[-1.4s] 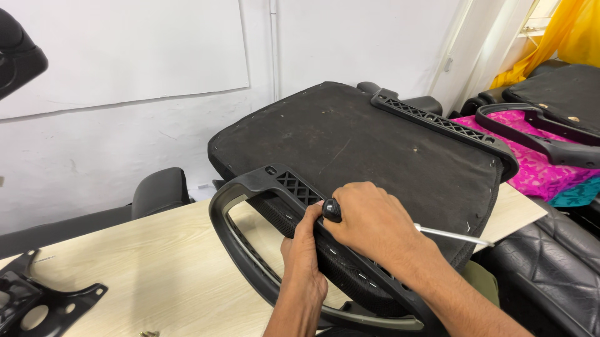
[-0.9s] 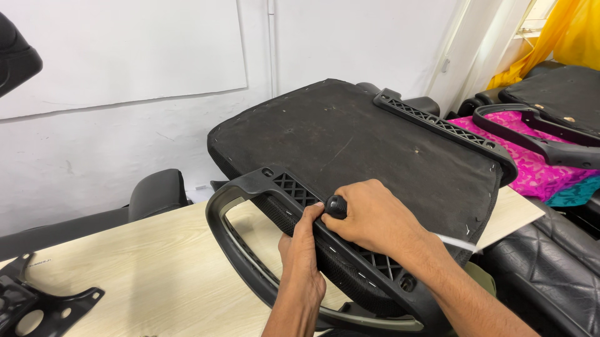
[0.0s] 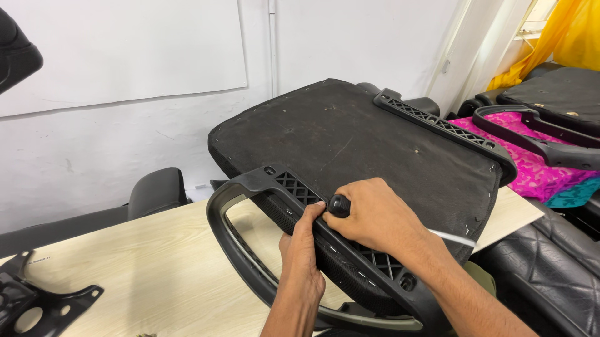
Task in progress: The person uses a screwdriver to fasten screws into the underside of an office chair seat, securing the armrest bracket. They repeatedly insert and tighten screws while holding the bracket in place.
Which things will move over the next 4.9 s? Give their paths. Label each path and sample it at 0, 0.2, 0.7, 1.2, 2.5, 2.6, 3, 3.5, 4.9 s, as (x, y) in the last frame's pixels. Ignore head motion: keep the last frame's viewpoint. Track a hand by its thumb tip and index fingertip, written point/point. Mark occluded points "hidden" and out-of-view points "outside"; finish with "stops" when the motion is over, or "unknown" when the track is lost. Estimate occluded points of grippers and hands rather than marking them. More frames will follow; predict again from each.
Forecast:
black-handled screwdriver: (339, 206) (339, 207) (338, 208) (341, 208) (349, 195) (349, 197) (338, 203) (331, 196) (332, 231)
black loop armrest with lattice bracket: (291, 229) (293, 229) (291, 230) (290, 229) (292, 228) (291, 228) (290, 229) (289, 229) (279, 262)
left hand: (319, 207)/(322, 218) (322, 206)/(325, 219) (320, 206)/(324, 220) (320, 205)/(325, 218) (325, 205)/(325, 217) (322, 205)/(325, 217) (321, 206)/(326, 219) (317, 206)/(325, 219) (320, 240)/(335, 251)
right hand: (330, 215)/(346, 222) (333, 214)/(343, 218) (335, 217)/(339, 217) (329, 219)/(340, 221) (335, 210)/(341, 213) (333, 211)/(347, 217) (333, 213)/(348, 222) (323, 207)/(335, 201) (326, 234)/(331, 238)

